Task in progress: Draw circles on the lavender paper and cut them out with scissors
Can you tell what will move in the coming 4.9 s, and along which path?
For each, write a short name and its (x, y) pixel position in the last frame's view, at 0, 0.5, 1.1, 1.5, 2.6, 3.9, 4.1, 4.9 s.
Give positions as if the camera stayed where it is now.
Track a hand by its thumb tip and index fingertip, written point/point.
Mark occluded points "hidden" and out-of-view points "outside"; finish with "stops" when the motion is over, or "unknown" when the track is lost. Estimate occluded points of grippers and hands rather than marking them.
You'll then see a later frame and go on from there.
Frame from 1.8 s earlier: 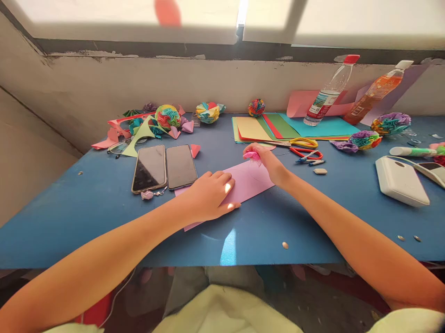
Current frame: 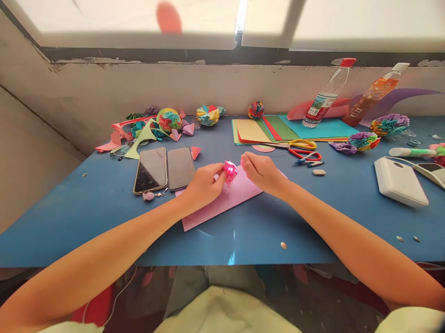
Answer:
folded lavender paper: (230, 193) (230, 193) (230, 193) (240, 180) hidden (218, 180) (216, 183) (224, 176)
pink clay in plastic wrap: (229, 172) (231, 173) (227, 153) stops
left hand: (227, 173)/(228, 181) (225, 172)/(222, 183) (224, 154)/(216, 161) (236, 205)/(231, 197) unknown
right hand: (242, 158)/(251, 170) (239, 164)/(251, 174) (245, 153)/(247, 159) (250, 145)/(257, 155) (268, 138)/(267, 140) (223, 197)/(241, 201) (221, 202)/(234, 201) (238, 200)/(249, 198)

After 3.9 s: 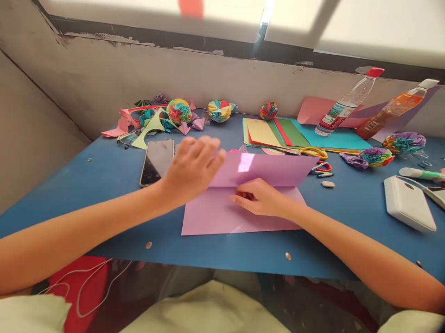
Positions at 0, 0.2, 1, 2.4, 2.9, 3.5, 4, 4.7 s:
folded lavender paper: (240, 188) (233, 189) (240, 182) (247, 197) (248, 196) (248, 196) (248, 198) (251, 203)
left hand: (211, 164)/(216, 157) (214, 205)/(213, 212) (215, 201)/(230, 202) (224, 203)/(237, 204) (224, 205)/(241, 204) (225, 204)/(236, 203) (223, 210)/(228, 208) (222, 216)/(237, 223)
right hand: (231, 199)/(250, 205) (228, 204)/(241, 204) (245, 203)/(256, 202) (257, 224)/(245, 206) (259, 220)/(246, 202) (260, 222)/(246, 207) (262, 236)/(255, 211) (276, 219)/(277, 224)

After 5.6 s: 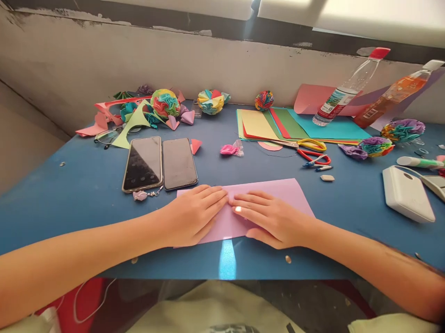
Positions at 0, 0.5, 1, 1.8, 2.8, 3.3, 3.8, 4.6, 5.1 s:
folded lavender paper: (233, 213) (234, 212) (236, 210) (250, 209) (250, 209) (250, 209) (244, 208) (250, 186) (254, 169)
left hand: (218, 215)/(232, 202) (218, 224)/(232, 198) (218, 224)/(231, 198) (226, 225)/(243, 209) (233, 228)/(245, 206) (232, 231)/(247, 208) (239, 227)/(241, 218) unknown
right hand: (248, 232)/(231, 213) (250, 254)/(231, 206) (261, 279)/(242, 209) (276, 235)/(257, 215) (301, 314)/(279, 286) (274, 290)/(262, 264) outside/(252, 326) (309, 151)/(307, 147) (312, 158)/(308, 152)

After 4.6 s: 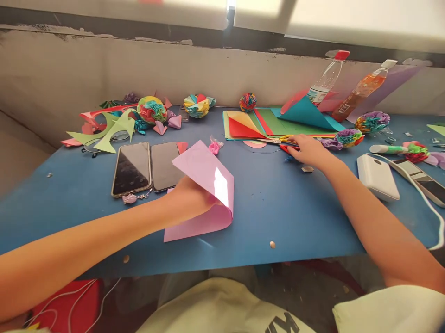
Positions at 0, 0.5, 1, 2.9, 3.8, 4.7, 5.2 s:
folded lavender paper: (233, 181) (236, 166) (209, 189) (219, 194) (208, 198) stops
scissors with red and yellow handles: (280, 142) (281, 142) (294, 119) (313, 118) (235, 159) (247, 158) (242, 161)
right hand: (290, 147)/(288, 143) (293, 153)/(290, 148) (289, 128)/(304, 121) (309, 125)/(324, 119) (222, 187)/(222, 185) (237, 179)/(238, 175) (233, 182)/(230, 181)

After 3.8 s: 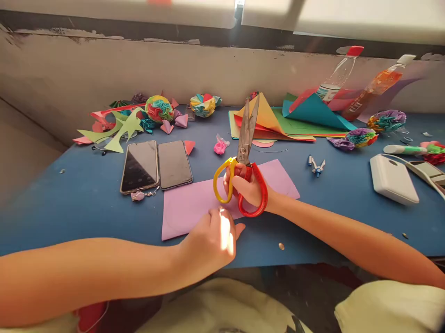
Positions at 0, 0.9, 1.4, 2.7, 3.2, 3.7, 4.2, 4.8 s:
folded lavender paper: (216, 196) (216, 198) (216, 197) (219, 195) (230, 195) (235, 196) (230, 194) (231, 196)
scissors with red and yellow handles: (244, 157) (256, 157) (251, 159) (244, 159) (290, 140) (270, 140) (282, 134) (271, 132)
left hand: (240, 223)/(227, 217) (241, 221)/(225, 220) (239, 218)/(226, 222) (237, 217)/(228, 216) (236, 217)/(231, 215) (221, 204)/(225, 202) (221, 211)/(229, 198) (226, 223)/(222, 212)
right hand: (230, 186)/(231, 183) (245, 177)/(246, 173) (240, 180)/(237, 179) (234, 178)/(237, 177) (269, 161)/(269, 156) (268, 155)/(273, 152) (270, 153)/(271, 149) (260, 139)/(265, 152)

